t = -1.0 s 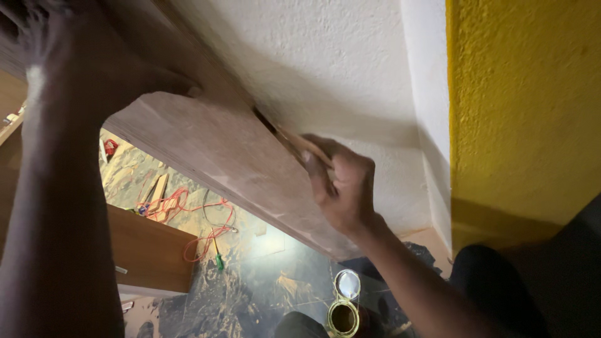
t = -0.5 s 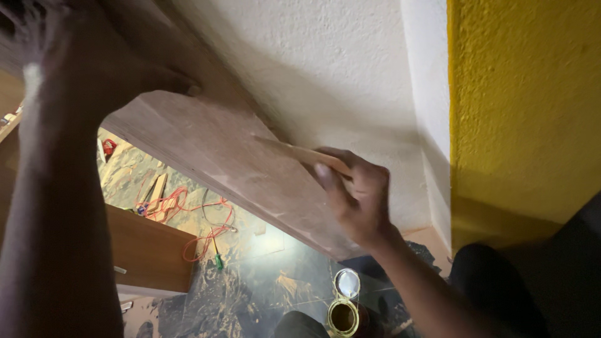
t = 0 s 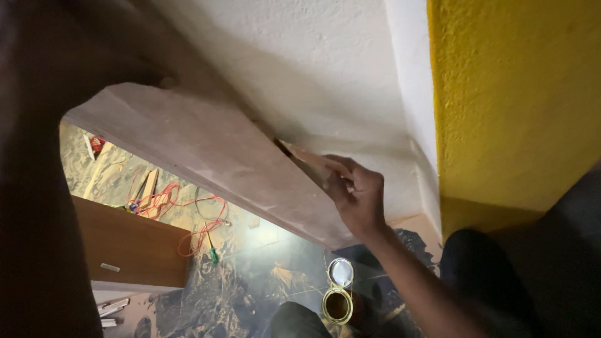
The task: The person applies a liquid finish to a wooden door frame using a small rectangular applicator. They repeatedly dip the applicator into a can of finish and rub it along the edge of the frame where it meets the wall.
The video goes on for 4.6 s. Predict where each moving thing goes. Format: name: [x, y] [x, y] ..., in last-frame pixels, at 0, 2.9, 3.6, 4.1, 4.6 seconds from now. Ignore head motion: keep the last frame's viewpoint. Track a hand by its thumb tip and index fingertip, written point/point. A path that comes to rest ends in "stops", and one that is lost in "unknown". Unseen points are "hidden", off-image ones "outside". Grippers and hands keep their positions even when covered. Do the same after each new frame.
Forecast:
small orange-brown rectangular applicator: [312, 161] [341, 171] [334, 187] [327, 220] [325, 225]
left hand: [154, 75]/outside [198, 108]/outside [163, 104]/outside unknown
right hand: [330, 172]/[328, 158] [359, 183]/[354, 174] [346, 207]/[346, 202] [336, 229]/[339, 227] [335, 231]/[338, 227]

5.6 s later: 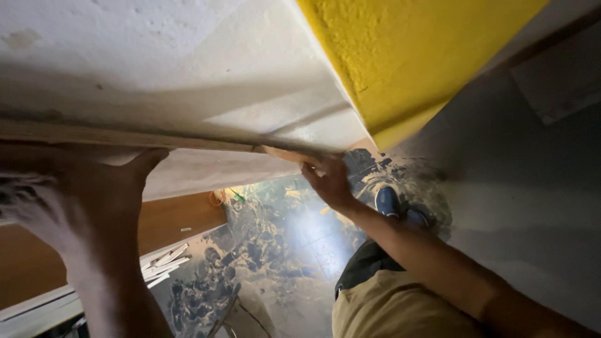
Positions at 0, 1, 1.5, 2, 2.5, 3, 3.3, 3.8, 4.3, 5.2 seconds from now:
small orange-brown rectangular applicator: [289, 156] [277, 175] [306, 166] [298, 165] [311, 171] [304, 144] [302, 147] [308, 142] [312, 145] [323, 149]
left hand: [151, 173]/outside [153, 179]/outside [156, 177]/[16, 160] unknown
right hand: [304, 166]/[303, 158] [295, 192]/[286, 175] [318, 172]/[315, 169] [308, 177]/[305, 175] [326, 177]/[321, 177] [317, 149]/[313, 138] [317, 154]/[311, 144] [323, 149]/[317, 140] [322, 153]/[317, 144] [327, 157]/[322, 149]

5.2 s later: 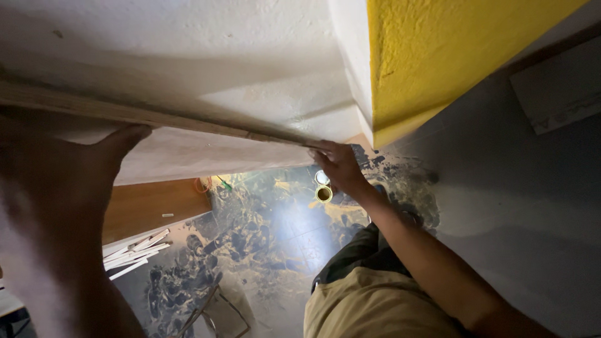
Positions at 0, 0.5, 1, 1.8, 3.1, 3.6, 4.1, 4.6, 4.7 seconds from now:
small orange-brown rectangular applicator: [306, 145] [290, 134] [278, 133] [265, 160] [290, 158] [288, 163] [317, 160] [357, 241] [334, 246]
left hand: [111, 162]/[41, 185] [128, 152]/[31, 139] unknown
right hand: [309, 153]/[306, 145] [296, 137]/[296, 131] [296, 131]/[294, 124] [284, 176]/[274, 161] [293, 167]/[279, 146] [294, 172]/[285, 156] [322, 174]/[322, 163] [358, 237]/[357, 231] [343, 243]/[343, 238]

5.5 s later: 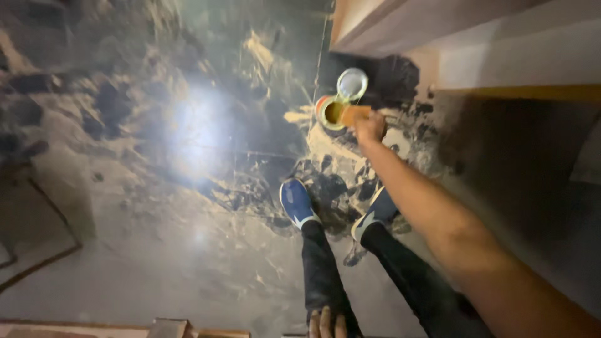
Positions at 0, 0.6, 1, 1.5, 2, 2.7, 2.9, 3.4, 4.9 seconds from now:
small orange-brown rectangular applicator: [356, 115] [353, 113] [362, 120] [367, 129] [378, 110] hidden hidden hidden hidden
right hand: [356, 115]/[356, 113] [351, 114]/[355, 117] [368, 117]/[371, 116] [372, 124]/[374, 122] [383, 112]/[379, 107] unknown

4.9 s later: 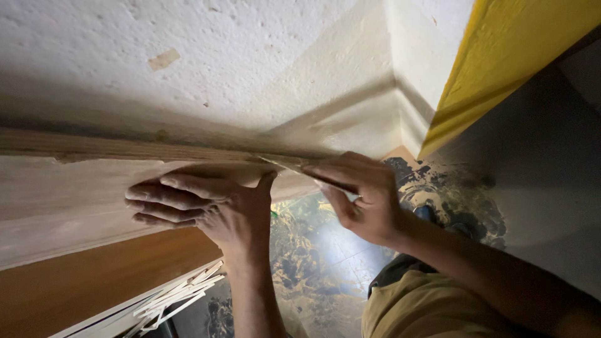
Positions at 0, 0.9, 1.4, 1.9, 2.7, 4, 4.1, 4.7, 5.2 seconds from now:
small orange-brown rectangular applicator: [305, 173] [281, 184] [247, 199] [294, 176] [275, 184] [307, 190] [315, 189] [333, 193] [344, 173]
left hand: [273, 169]/[166, 187] [256, 168]/[170, 190] [246, 170]/[173, 185] [273, 164]/[164, 188] [254, 175]/[172, 196] [274, 184]/[168, 198] stops
right hand: [323, 178]/[311, 174] [299, 195]/[286, 187] [277, 212]/[260, 195] [315, 187]/[302, 175] [305, 192]/[288, 184] [322, 197]/[313, 187] [324, 195]/[315, 182] [336, 189]/[326, 184] [343, 183]/[336, 174]

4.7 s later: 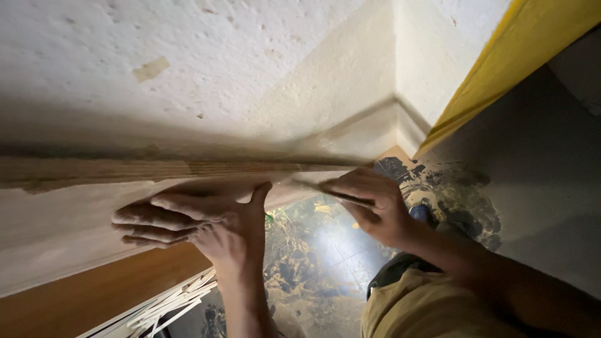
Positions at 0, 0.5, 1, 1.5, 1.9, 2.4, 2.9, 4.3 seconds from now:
small orange-brown rectangular applicator: [331, 192] [342, 171] [323, 180] [348, 177] [344, 175] [320, 157] [318, 156] [100, 251]
left hand: [271, 183]/[154, 203] [270, 183]/[152, 207] [270, 185]/[152, 205] [268, 183]/[150, 207] [267, 186]/[149, 206] [263, 188]/[147, 204] [260, 191]/[142, 209] [199, 204]/[141, 194]
right hand: [334, 188]/[323, 184] [341, 181]/[334, 172] [334, 185]/[324, 178] [351, 183]/[346, 173] [348, 182]/[342, 173] [335, 164]/[343, 166] [325, 164]/[329, 165] [134, 288]/[88, 250]

